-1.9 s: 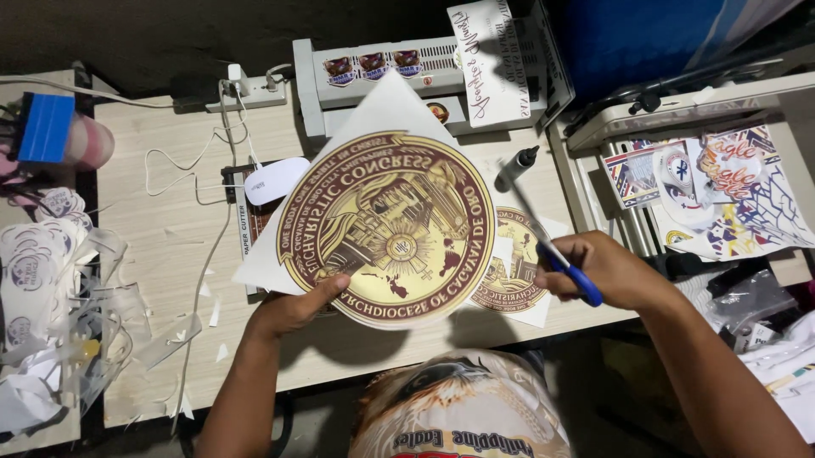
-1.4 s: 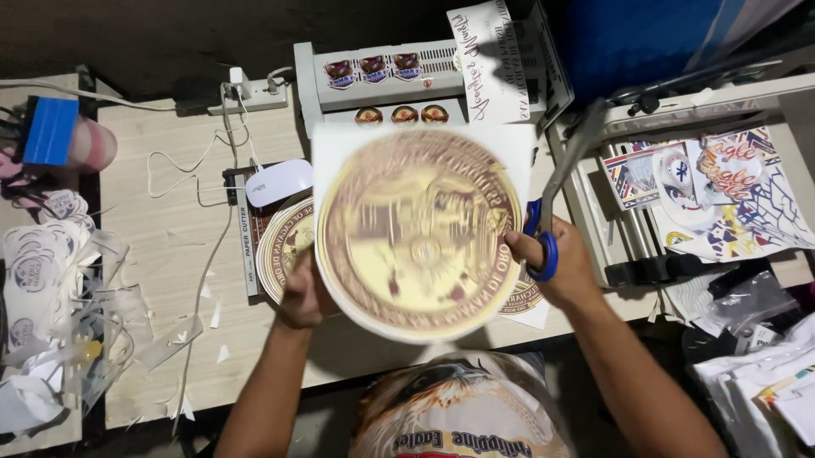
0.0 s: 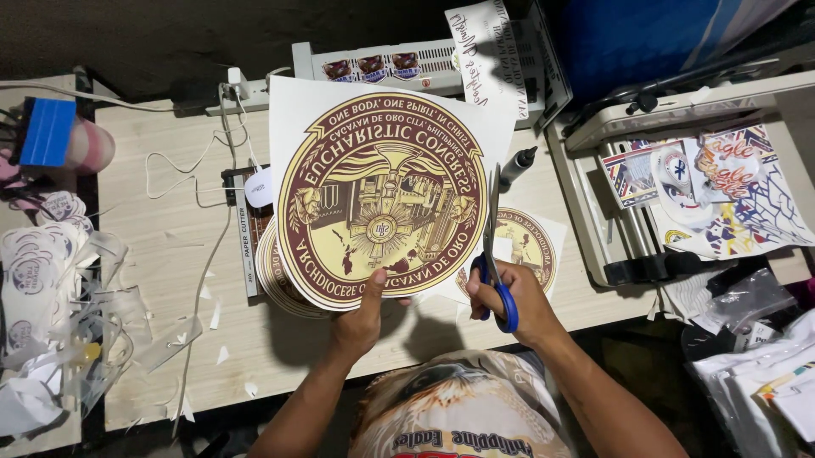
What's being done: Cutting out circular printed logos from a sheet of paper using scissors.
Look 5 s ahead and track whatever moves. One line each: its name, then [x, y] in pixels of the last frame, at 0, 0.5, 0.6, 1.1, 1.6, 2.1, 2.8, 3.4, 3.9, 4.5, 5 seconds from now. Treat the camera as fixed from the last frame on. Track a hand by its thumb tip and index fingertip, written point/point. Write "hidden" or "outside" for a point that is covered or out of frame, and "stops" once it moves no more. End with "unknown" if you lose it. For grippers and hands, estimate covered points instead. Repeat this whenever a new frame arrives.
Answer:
blue-handled scissors: [490, 252] [496, 251] [498, 251] [504, 244] [513, 246] [515, 244] [522, 241] [524, 240] [527, 240] [532, 229] [535, 196]
paper with round maroon and gold logo: [382, 198] [380, 193] [380, 193] [399, 202] [391, 200] [387, 202] [386, 209] [386, 221] [383, 222] [383, 230] [412, 230]
left hand: [383, 274]/[401, 280] [377, 270]/[393, 272] [375, 270]/[390, 271] [374, 272]/[396, 267] [367, 269]/[385, 270] [359, 269]/[374, 263] [352, 273]/[357, 254] [349, 274]/[359, 253] [343, 277]/[349, 259] [336, 277]/[339, 249] [310, 292]/[357, 232]
right hand: [467, 285]/[471, 294] [478, 284]/[483, 297] [481, 284]/[488, 296] [484, 280]/[489, 287] [500, 281]/[510, 291] [502, 285]/[510, 291] [511, 277]/[522, 287] [511, 281]/[521, 282] [517, 277]/[534, 286] [521, 272]/[533, 279] [497, 235]/[499, 235]

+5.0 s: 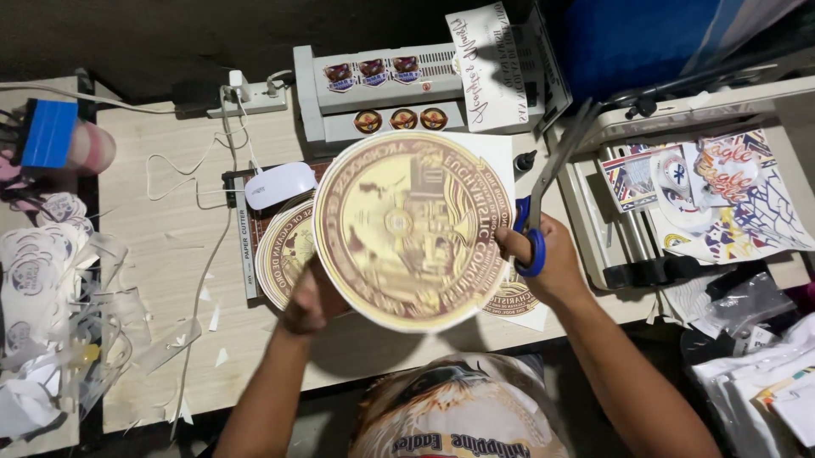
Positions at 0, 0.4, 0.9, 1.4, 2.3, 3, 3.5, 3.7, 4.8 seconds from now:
blue-handled scissors: [536, 198] [533, 210] [488, 264] [488, 262] [487, 260] [495, 260] [492, 255] [492, 255] [505, 254]
paper with round maroon and gold logo: [414, 230] [415, 212] [380, 197] [389, 206] [378, 208] [384, 220] [378, 215] [373, 216] [378, 233]
left hand: [311, 291]/[359, 232] [391, 274]/[401, 271] [365, 265]/[381, 271] [376, 273]/[387, 272] [368, 285]/[378, 281] [363, 282]/[378, 283] [357, 281]/[372, 274] [349, 280]/[362, 271] [338, 289]/[347, 278]
right hand: [498, 236]/[500, 236] [494, 240]/[496, 233] [467, 296]/[469, 297] [468, 292]/[470, 297] [471, 291]/[476, 303] [480, 297]/[486, 304] [479, 288]/[488, 299] [483, 290]/[492, 298] [496, 290]/[506, 298]

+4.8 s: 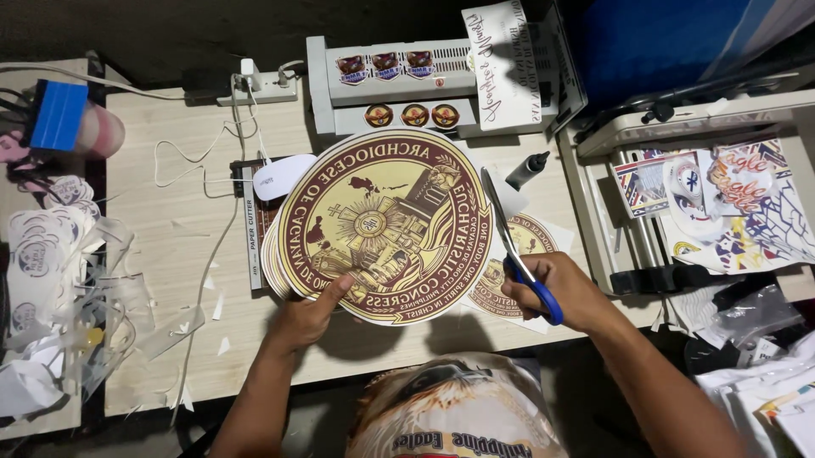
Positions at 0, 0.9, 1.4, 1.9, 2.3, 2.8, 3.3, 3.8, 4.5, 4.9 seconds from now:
blue-handled scissors: [513, 252] [522, 249] [530, 253] [544, 237] [542, 221] [541, 220] [568, 202] [608, 178] [580, 110] [504, 252]
paper with round maroon and gold logo: [387, 226] [397, 234] [401, 237] [341, 233] [330, 239] [330, 236] [331, 241] [305, 256] stops
paper with round maroon and gold logo: [506, 267] [506, 267] [506, 267] [506, 267] [506, 267] [506, 267] [524, 228] [525, 241] [469, 240] [358, 201]
left hand: [345, 282]/[354, 270] [344, 280]/[352, 274] [347, 277]/[354, 265] [311, 270]/[311, 256] [299, 270]/[296, 263] [302, 266]/[289, 257] [298, 264]/[273, 240] [419, 281]/[400, 231] [430, 282]/[438, 300] [371, 267]/[386, 277]
right hand: [503, 288]/[513, 296] [511, 286]/[525, 291] [528, 290]/[532, 292] [524, 263]/[538, 256] [550, 247]/[559, 224] [557, 240]/[559, 227] [591, 234]/[585, 206] [647, 208]/[629, 172] [553, 181]/[565, 148] [482, 284]/[485, 278]

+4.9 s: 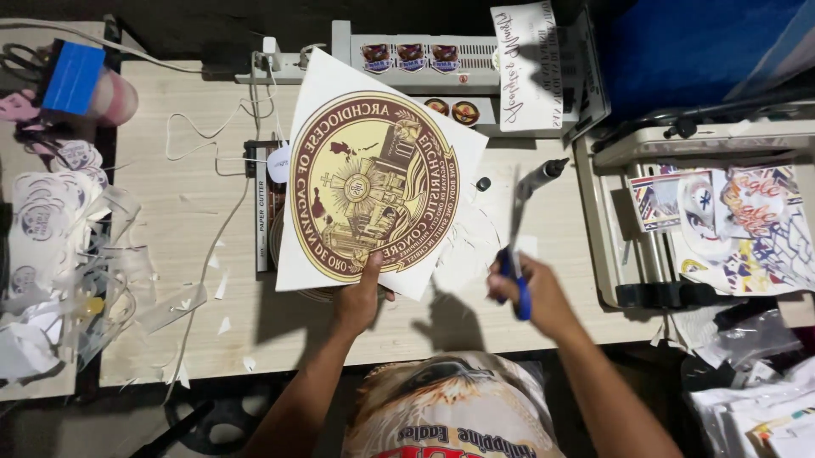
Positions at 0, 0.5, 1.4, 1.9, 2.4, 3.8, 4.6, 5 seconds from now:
blue-handled scissors: [513, 248] [474, 259] [477, 255] [487, 256] [496, 248] [508, 242] [524, 242] [525, 242]
paper with round maroon and gold logo: [374, 186] [377, 192] [379, 202] [381, 197] [397, 198] [397, 200] [403, 207] [402, 209]
left hand: [378, 256]/[392, 267] [385, 266]/[399, 266] [396, 272]/[412, 273] [393, 268]/[405, 270] [392, 272]/[402, 289] [376, 270]/[388, 257] [370, 274]/[383, 254] [369, 273]/[379, 251]
right hand: [489, 279]/[492, 273] [452, 289]/[457, 289] [455, 282]/[461, 292] [469, 282]/[475, 292] [473, 278]/[478, 284] [491, 277]/[498, 278] [506, 282]/[515, 284] [510, 277]/[522, 284]

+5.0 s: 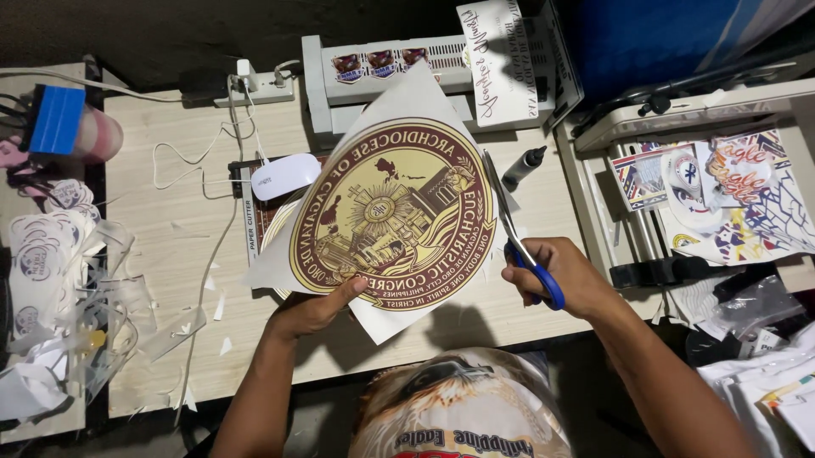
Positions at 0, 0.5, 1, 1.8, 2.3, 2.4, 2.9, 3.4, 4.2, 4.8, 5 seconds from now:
blue-handled scissors: [514, 238] [521, 242] [522, 244] [525, 214] [501, 233] [488, 250] [474, 255] [475, 254] [492, 254] [497, 245] [499, 246]
paper with round maroon and gold logo: [392, 214] [391, 217] [390, 217] [414, 206] [372, 214] [363, 211] [368, 206] [369, 210] [367, 202] [383, 208] [382, 208]
left hand: [363, 280]/[372, 257] [358, 281]/[364, 255] [353, 281]/[361, 256] [328, 274]/[375, 235] [394, 275]/[419, 275] [388, 270]/[412, 270] [390, 271]/[412, 272] [394, 273]/[418, 273] [386, 270]/[409, 278] [387, 278]/[407, 299] [386, 277]/[406, 297]
right hand: [502, 273]/[515, 280] [508, 279]/[522, 285] [511, 279]/[527, 288] [484, 241]/[483, 235] [472, 258]/[471, 251] [467, 281]/[466, 275] [456, 288]/[457, 286] [456, 285]/[460, 288] [478, 286]/[489, 293] [480, 280]/[487, 283] [486, 280]/[494, 287]

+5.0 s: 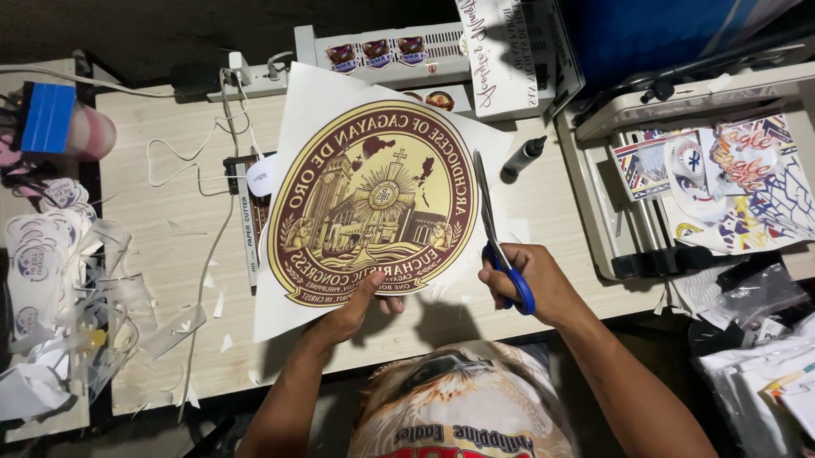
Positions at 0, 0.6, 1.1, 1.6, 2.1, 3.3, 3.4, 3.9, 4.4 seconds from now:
blue-handled scissors: [493, 239] [500, 239] [507, 238] [515, 237] stops
paper with round maroon and gold logo: [374, 202] [373, 201] [374, 204] [379, 211] [376, 213] [384, 221] [384, 226] [385, 231] [380, 237]
left hand: [380, 271]/[400, 292] [373, 276]/[388, 293] [370, 277]/[384, 295] [366, 281]/[378, 290] [361, 284]/[370, 291] [351, 287]/[359, 292] [351, 289]/[360, 293] [348, 293]/[354, 296] [337, 294]/[348, 291]
right hand: [480, 273]/[488, 280] [488, 276]/[495, 279] [496, 273]/[508, 281] [501, 277]/[514, 280] [505, 271]/[521, 278] [507, 281]/[516, 275] [505, 280]/[515, 275] [508, 272]/[524, 277] [515, 295]/[518, 276]

